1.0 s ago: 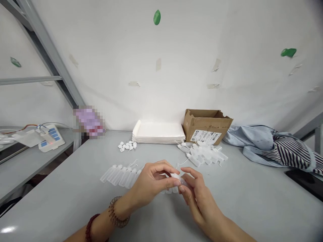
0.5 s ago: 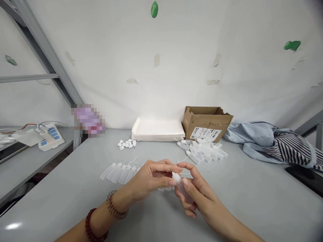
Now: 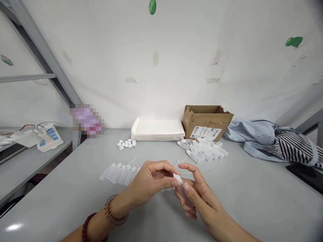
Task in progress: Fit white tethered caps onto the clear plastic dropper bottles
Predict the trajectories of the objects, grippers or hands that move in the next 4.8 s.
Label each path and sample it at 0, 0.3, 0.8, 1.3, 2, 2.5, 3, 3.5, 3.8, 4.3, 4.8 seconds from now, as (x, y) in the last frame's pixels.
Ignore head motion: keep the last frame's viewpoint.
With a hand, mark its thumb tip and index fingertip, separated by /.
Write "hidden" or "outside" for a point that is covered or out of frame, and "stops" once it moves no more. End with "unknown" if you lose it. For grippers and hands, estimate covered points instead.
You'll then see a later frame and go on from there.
clear plastic dropper bottle: (184, 192) (185, 186) (181, 189) (180, 185) (186, 192) (179, 183) (182, 184) (188, 162) (211, 145) (210, 150) (203, 147)
white bottle cap: (178, 179) (177, 179) (175, 180) (174, 175) (178, 185) (174, 177) (175, 180) (180, 159) hidden hidden hidden
left hand: (180, 181)/(181, 176) (179, 180)/(176, 170) (179, 183)/(180, 185) (177, 177)/(166, 194) (179, 188)/(181, 189) (176, 178)/(174, 195) (178, 180)/(178, 189) (151, 149)/(150, 153) (129, 144)/(130, 143) (136, 149)/(135, 151) (140, 152)/(139, 156)
right hand: (184, 179)/(178, 169) (182, 188)/(181, 170) (182, 182)/(174, 171) (178, 191)/(175, 172) (182, 176)/(173, 171) (178, 188)/(171, 170) (181, 183)/(176, 165) (190, 165)/(189, 147) (208, 147)/(215, 130) (206, 147)/(206, 145) (200, 148)/(196, 144)

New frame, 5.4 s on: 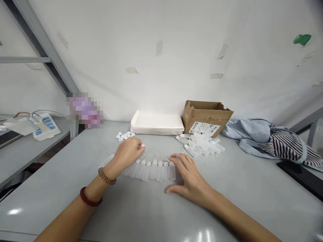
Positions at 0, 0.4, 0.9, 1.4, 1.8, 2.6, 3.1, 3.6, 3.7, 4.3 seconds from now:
clear plastic dropper bottle: (172, 172) (173, 172) (178, 169) (174, 179) (173, 182) (172, 187) (171, 179) (179, 165) stops
white bottle cap: (143, 145) (145, 145) (160, 155) (166, 162) (166, 164) (166, 169) (165, 165) (168, 162) stops
left hand: (142, 146)/(141, 149) (145, 145)/(144, 148) (163, 156)/(158, 156) (169, 163)/(169, 166) (169, 163)/(167, 171) (170, 166)/(165, 174) (167, 161)/(164, 168) (169, 160)/(169, 163) (170, 161)/(169, 162) (171, 164)/(174, 164)
right hand: (166, 193)/(168, 161) (170, 185)/(170, 157) (180, 177)/(176, 157) (179, 190)/(171, 170) (178, 194)/(170, 181) (178, 198)/(170, 193) (180, 186)/(173, 180) (189, 172)/(181, 160) (187, 170)/(179, 162) (180, 162)/(181, 171)

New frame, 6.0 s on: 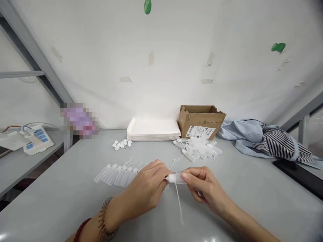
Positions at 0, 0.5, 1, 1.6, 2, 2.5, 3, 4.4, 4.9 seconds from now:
clear plastic dropper bottle: (180, 178) (179, 180) (181, 179) (181, 178) (179, 174) (210, 141) (213, 144) hidden hidden
clear plastic dropper bottle: (165, 182) (165, 182) (165, 182) (165, 182) (165, 182) (165, 182) (165, 182) (168, 181) (172, 181)
white bottle cap: hidden hidden hidden hidden hidden hidden hidden (134, 146) (163, 164)
left hand: (167, 177)/(170, 185) (169, 168)/(162, 191) (173, 175)/(170, 187) (171, 181)/(177, 180) (166, 176)/(174, 172) (153, 158)/(156, 149) (134, 145)/(137, 142) (135, 147)/(134, 149) (165, 161)/(164, 167)
right hand: (182, 173)/(183, 188) (183, 186)/(178, 174) (187, 182)/(178, 173) (187, 170)/(184, 185) (181, 176)/(176, 180) (211, 140)/(209, 138) (210, 142)/(208, 138) (169, 189)/(165, 169) (177, 189)/(171, 170)

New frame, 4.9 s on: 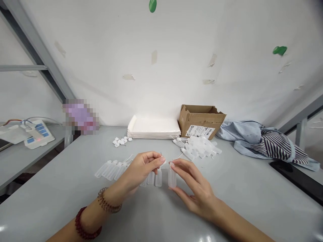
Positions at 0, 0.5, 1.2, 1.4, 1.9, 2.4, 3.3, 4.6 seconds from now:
clear plastic dropper bottle: (172, 177) (168, 183) (171, 177) (173, 175) stops
white bottle cap: (164, 161) (165, 168) (164, 167) (164, 167) (165, 171) (166, 167) (165, 168) (166, 171)
left hand: (165, 158)/(164, 164) (168, 168)/(165, 173) (165, 162)/(163, 171) (166, 165)/(165, 170) (166, 172)/(168, 169) (163, 156)/(161, 166) (167, 166)/(168, 171) (169, 173)/(165, 176)
right hand: (176, 185)/(172, 166) (173, 192)/(167, 180) (177, 187)/(172, 182) (178, 182)/(177, 186) (180, 175)/(182, 195) (179, 175)/(180, 192) (178, 177)/(177, 189) (179, 169)/(184, 188)

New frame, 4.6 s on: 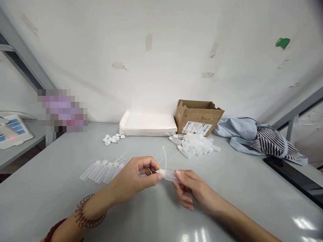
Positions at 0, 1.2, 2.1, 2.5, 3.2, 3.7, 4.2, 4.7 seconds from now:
clear plastic dropper bottle: (171, 175) (172, 175) (170, 170) (171, 174) (170, 172) (180, 151) (177, 153) (174, 153)
white bottle cap: (161, 173) (161, 174) (160, 168) (161, 174) (161, 172) (174, 146) (175, 148) (172, 148)
left hand: (164, 175)/(160, 178) (165, 173)/(163, 183) (160, 161)/(156, 180) (164, 171)/(158, 185) (166, 173)/(163, 178) (125, 135)/(125, 137) (118, 141)/(125, 138) (121, 142)/(127, 139)
right hand: (175, 170)/(180, 190) (172, 176)/(179, 191) (172, 175)/(167, 174) (175, 178)/(166, 171) (176, 169)/(167, 173) (183, 155)/(186, 153) (177, 158)/(178, 161) (164, 176)/(159, 165)

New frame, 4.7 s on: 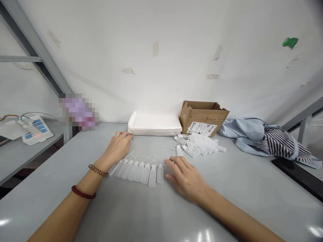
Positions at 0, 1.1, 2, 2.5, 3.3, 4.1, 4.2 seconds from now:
clear plastic dropper bottle: (160, 174) (160, 170) (161, 169) (161, 172) (166, 177) (172, 168) (172, 166)
white bottle cap: hidden hidden (128, 141) (129, 142) (157, 158) (161, 164) (161, 163)
left hand: (129, 141)/(134, 138) (127, 141)/(129, 139) (128, 141)/(128, 143) (130, 142)/(130, 145) (160, 158)/(155, 160) (166, 166)/(162, 168) (166, 165)/(162, 167)
right hand: (169, 172)/(165, 162) (156, 184)/(155, 161) (160, 179)/(158, 160) (162, 179)/(157, 167) (171, 186)/(163, 176) (179, 172)/(171, 167) (179, 167)/(171, 164)

